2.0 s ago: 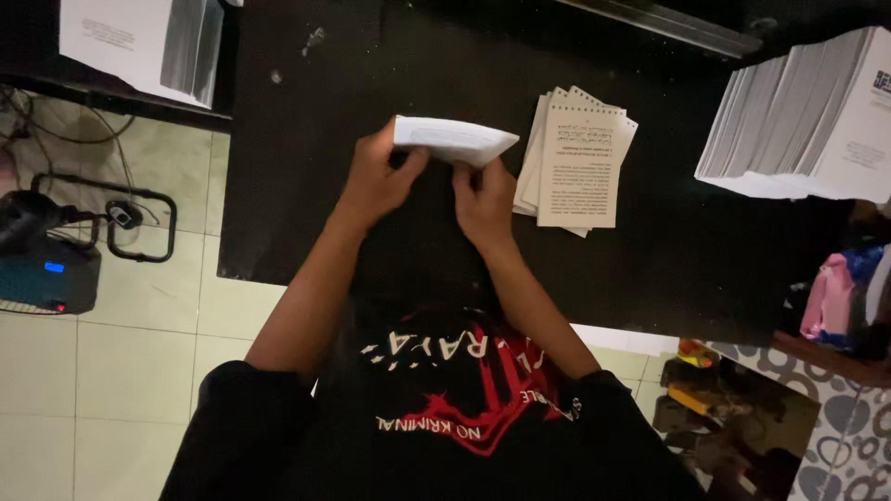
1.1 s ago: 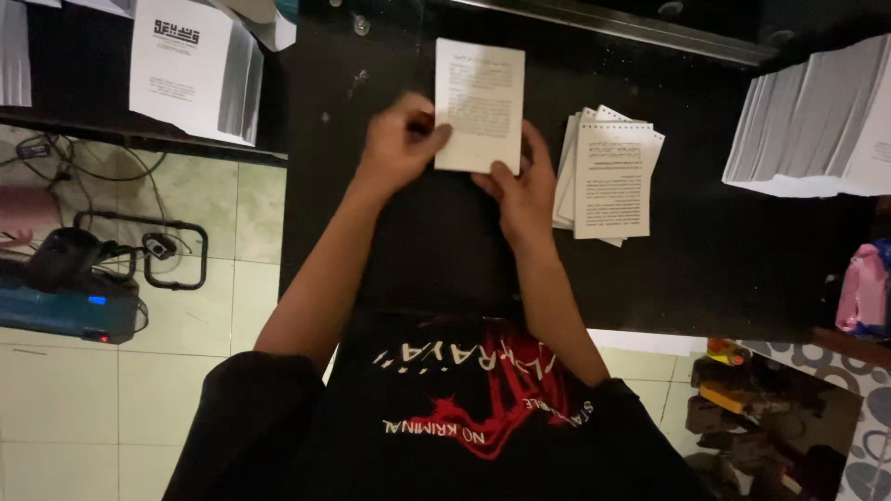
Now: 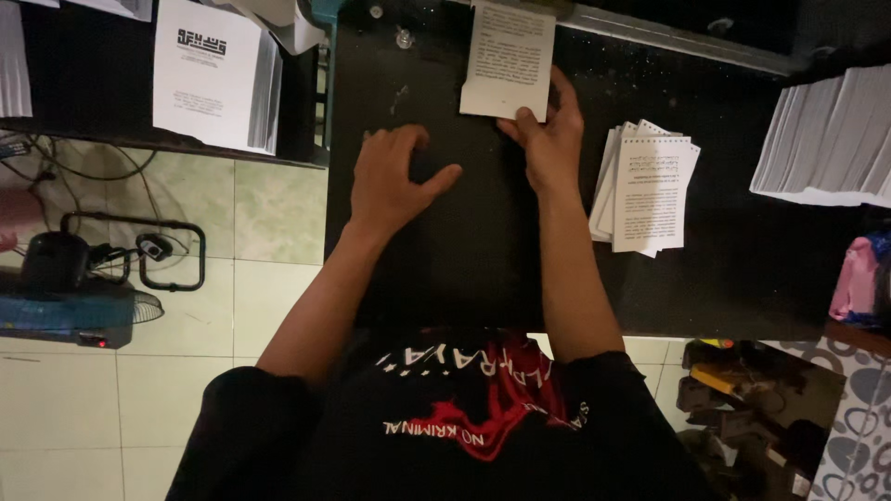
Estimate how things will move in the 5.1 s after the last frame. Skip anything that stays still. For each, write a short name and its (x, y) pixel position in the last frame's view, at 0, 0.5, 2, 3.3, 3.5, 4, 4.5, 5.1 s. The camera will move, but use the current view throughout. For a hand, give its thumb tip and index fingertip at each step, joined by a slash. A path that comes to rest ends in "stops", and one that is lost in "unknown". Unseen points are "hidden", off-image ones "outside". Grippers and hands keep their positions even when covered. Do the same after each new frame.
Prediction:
bundle of printed pages with blank back: (508, 61) (507, 59) (782, 208) (656, 198) stops
bundle of pages with black logo cover: (205, 70) (205, 70) (205, 70) (210, 79) (209, 75) (210, 70) (208, 75) (167, 60)
left hand: (456, 168)/(425, 147) (454, 166)/(424, 147) (456, 159)/(430, 159) (160, 80)/(155, 84) (162, 75)/(164, 65) (164, 66)/(162, 60) (163, 77)/(169, 67) (100, 77)/(97, 61)
right hand: (520, 112)/(550, 69) (522, 110)/(551, 70) (845, 287)/(872, 277) (230, 127)/(234, 85) (223, 118)/(225, 78) (223, 121)/(239, 84) (227, 117)/(233, 72) (367, 130)/(375, 88)

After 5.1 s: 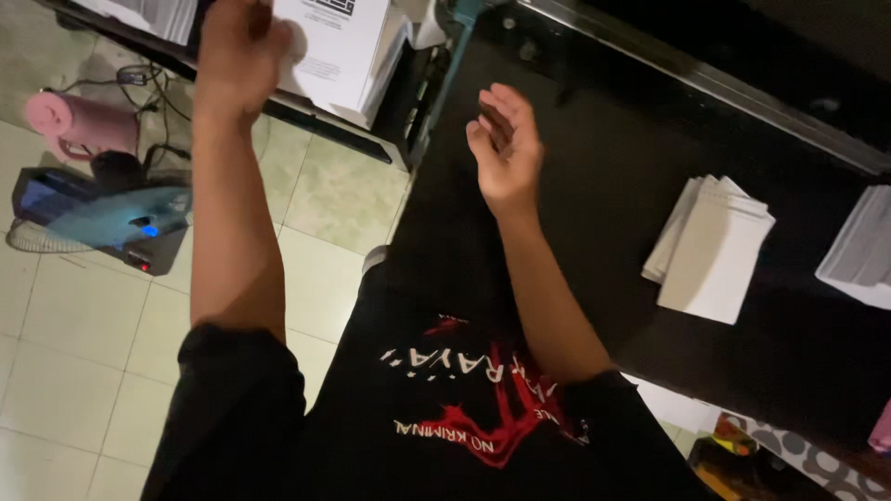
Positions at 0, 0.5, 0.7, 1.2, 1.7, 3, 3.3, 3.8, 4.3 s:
bundle of pages with black logo cover: (329, 31) (640, 191) (635, 204) (621, 215) (631, 216) (616, 204) (617, 213) (639, 189) (617, 155)
left hand: (279, 30)/(283, 16) (581, 190)/(599, 171) (604, 212)/(614, 189) (594, 219)/(595, 207) (596, 218)/(601, 205) (583, 206)/(593, 194) (595, 214)/(600, 202) (613, 212)/(615, 209) (552, 148)/(533, 126)
right hand: (476, 124)/(493, 91) (615, 209)/(644, 184) (610, 222)/(618, 204) (607, 223)/(615, 208) (688, 364)/(688, 343) (616, 232)/(690, 194) (604, 226)/(608, 220) (611, 234)/(655, 206) (616, 212)/(648, 183)

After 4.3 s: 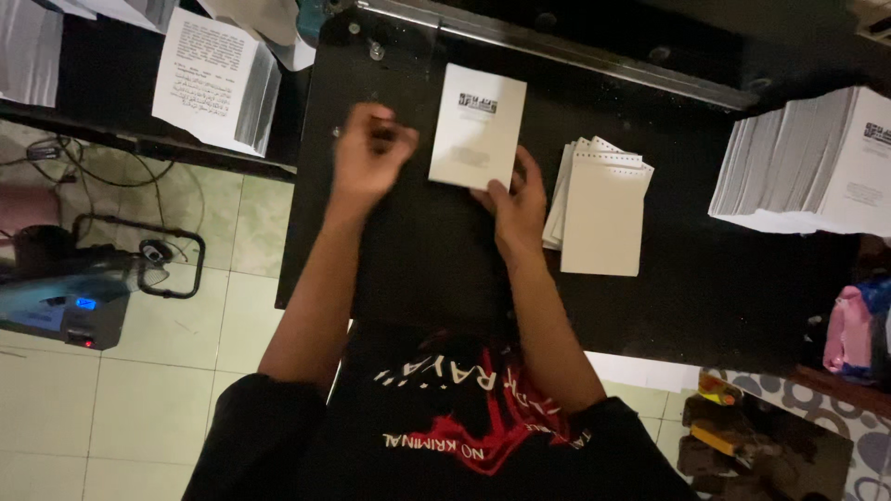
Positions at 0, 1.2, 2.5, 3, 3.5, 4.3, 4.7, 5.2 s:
bundle of pages with black logo cover: (477, 128) (479, 83) (488, 112) (494, 165) (601, 170) (611, 206) stops
left hand: (411, 132)/(389, 114) (380, 146)/(353, 131) (391, 157)/(370, 138) (470, 217)/(472, 206) (500, 238)/(502, 229) (182, 218)/(187, 216) (139, 87)/(117, 70) (172, 72)/(164, 57)
right hand: (495, 184)/(522, 150) (485, 125)/(509, 90) (494, 181)/(532, 138) (525, 236)/(551, 185) (620, 251)/(640, 227) (469, 259)/(466, 251) (186, 151)/(221, 113) (173, 124)/(194, 98)

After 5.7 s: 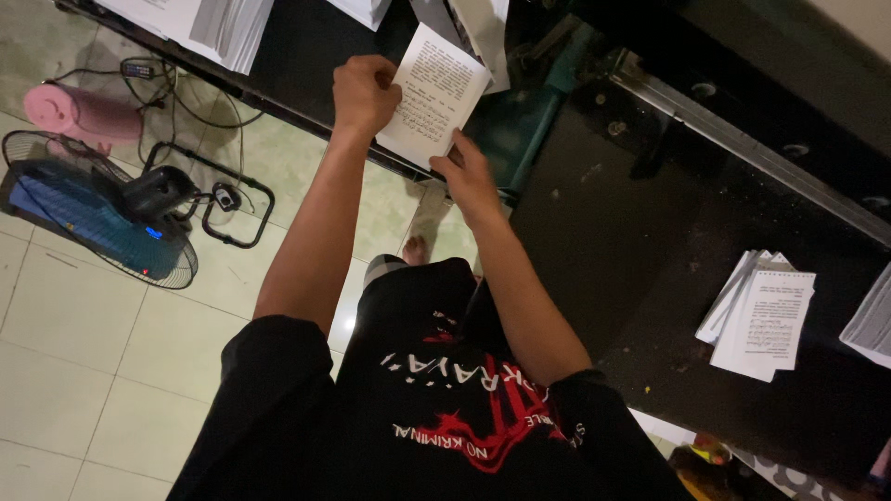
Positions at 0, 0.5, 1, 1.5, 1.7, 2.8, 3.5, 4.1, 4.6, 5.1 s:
bundle of pages with Latin and Arabic text: (433, 96) (430, 92) (575, 193) (677, 308) (674, 299) (700, 265) (673, 182) (681, 164) stops
left hand: (399, 83)/(398, 73) (393, 83)/(388, 79) (539, 213)/(551, 191) (679, 321)/(701, 303) (678, 320)/(690, 300) (717, 304)/(722, 297) (632, 217)/(618, 211) (625, 208)/(621, 207) (635, 211)/(631, 211) (628, 226)/(625, 220)
right hand: (432, 158)/(441, 127) (446, 151)/(473, 126) (562, 228)/(595, 184) (680, 320)/(718, 301) (673, 309)/(698, 295) (700, 319)/(746, 292) (682, 236)/(710, 213) (691, 211)/(723, 188) stops

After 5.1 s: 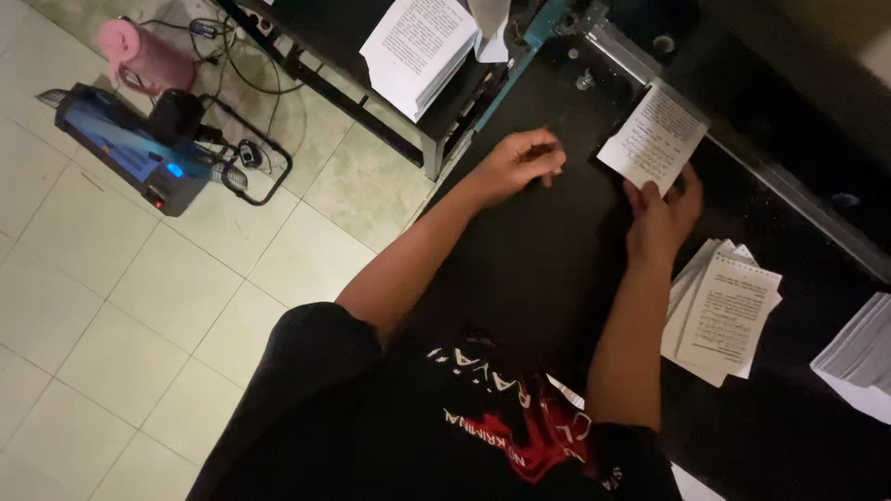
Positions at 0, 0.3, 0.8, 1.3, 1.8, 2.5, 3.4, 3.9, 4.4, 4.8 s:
bundle of pages with Latin and Arabic text: (653, 139) (651, 147) (691, 242) (715, 316) (841, 366) (738, 321) stops
bundle of pages with dense printed text: (416, 45) (416, 45) (416, 45) (416, 45) (416, 45) (416, 45) (424, 30) (424, 29) (427, 19) (504, 65)
left hand: (564, 160)/(565, 159) (562, 175)/(558, 175) (667, 272)/(670, 258) (705, 354)/(715, 343) (622, 278)/(629, 271) (373, 51)/(367, 33) (404, 23)/(405, 16) (392, 24)/(394, 20) (392, 20)/(387, 9) (445, 77)/(466, 58)
right hand: (649, 182)/(685, 162) (650, 199)/(686, 183) (687, 320)/(744, 301) (718, 397)/(736, 369) (796, 423)/(823, 414) (451, 132)/(464, 111) (404, 63)/(420, 47) (397, 65)/(439, 57) (427, 68)/(479, 58) (493, 103)/(528, 60)

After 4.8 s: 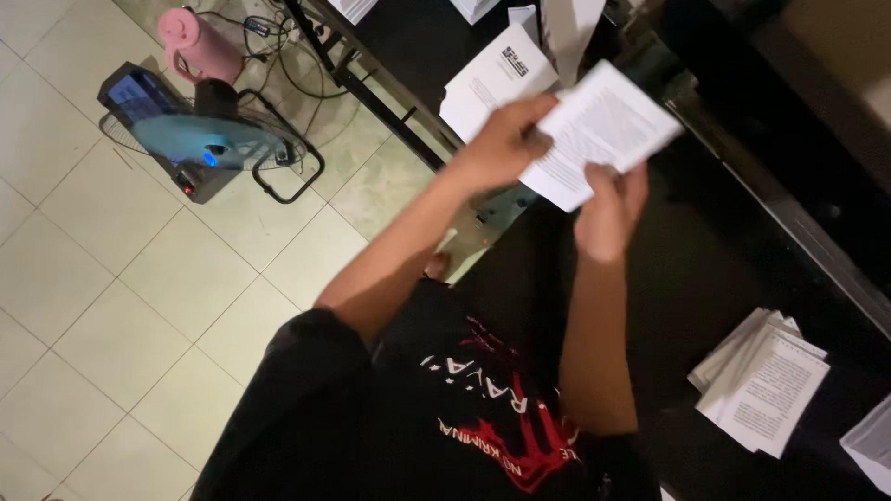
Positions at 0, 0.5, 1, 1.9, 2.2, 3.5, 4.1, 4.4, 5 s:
bundle of pages with dense printed text: (599, 135) (663, 296) (665, 315) (708, 301) (719, 283) (720, 207) (732, 205) (734, 238) (809, 379)
left hand: (546, 140)/(570, 127) (637, 306)/(639, 277) (643, 320)/(644, 308) (687, 319)/(696, 291) (701, 296)/(694, 273) (663, 255)/(650, 235) (663, 254)/(649, 235) (673, 247)/(666, 227) (798, 385)/(811, 370)
right hand: (582, 168)/(621, 134) (627, 325)/(656, 298) (644, 325)/(656, 322) (697, 349)/(757, 336) (711, 331)/(744, 313) (711, 245)/(752, 229) (720, 245)/(758, 226) (719, 284)/(765, 267) (777, 424)/(794, 400)

